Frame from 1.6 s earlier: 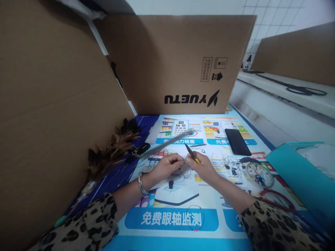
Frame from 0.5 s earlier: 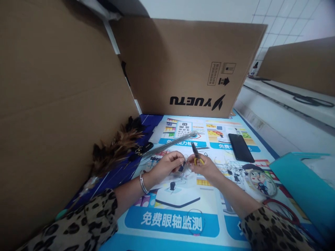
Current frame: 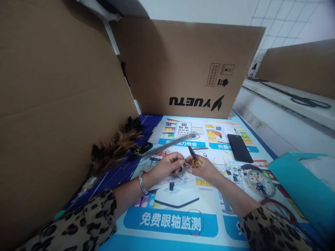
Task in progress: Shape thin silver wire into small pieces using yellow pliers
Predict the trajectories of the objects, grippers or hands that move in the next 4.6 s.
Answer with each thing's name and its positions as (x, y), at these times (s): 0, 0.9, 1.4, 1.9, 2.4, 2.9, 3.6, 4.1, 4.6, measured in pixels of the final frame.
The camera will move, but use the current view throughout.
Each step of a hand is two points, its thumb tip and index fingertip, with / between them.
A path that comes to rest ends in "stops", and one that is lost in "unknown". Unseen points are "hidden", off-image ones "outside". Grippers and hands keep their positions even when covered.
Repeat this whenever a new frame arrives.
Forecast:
right hand: (189, 171)/(188, 161) (190, 167)/(190, 159) (192, 163)/(190, 158) (190, 167)/(189, 158) (190, 167)/(190, 159) (192, 162)/(191, 158) (192, 162)/(192, 161) (189, 168)/(190, 165) (189, 166)/(191, 165)

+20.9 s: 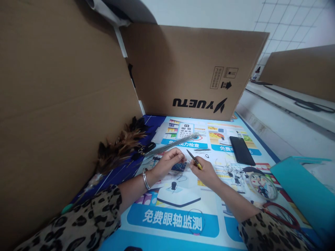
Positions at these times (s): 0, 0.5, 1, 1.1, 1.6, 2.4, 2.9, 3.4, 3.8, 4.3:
thin silver wire piece: (187, 163) (187, 163) (187, 163) (187, 163) (186, 161) (182, 156) (183, 156) (184, 156) (186, 162) (186, 161)
left hand: (183, 155)/(183, 158) (182, 155)/(183, 158) (182, 154)/(183, 158) (182, 154)/(183, 158) (182, 155)/(181, 159) (180, 152)/(180, 156) (178, 149)/(180, 154) (178, 149)/(179, 154) (182, 154)/(182, 159) (182, 154)/(182, 157)
right hand: (192, 165)/(193, 166) (192, 165)/(193, 167) (192, 165)/(192, 167) (192, 166)/(192, 167) (192, 166)/(192, 167) (195, 164)/(194, 161) (198, 161)/(197, 159) (196, 161)/(195, 162) (191, 166)/(191, 164) (192, 165)/(192, 166)

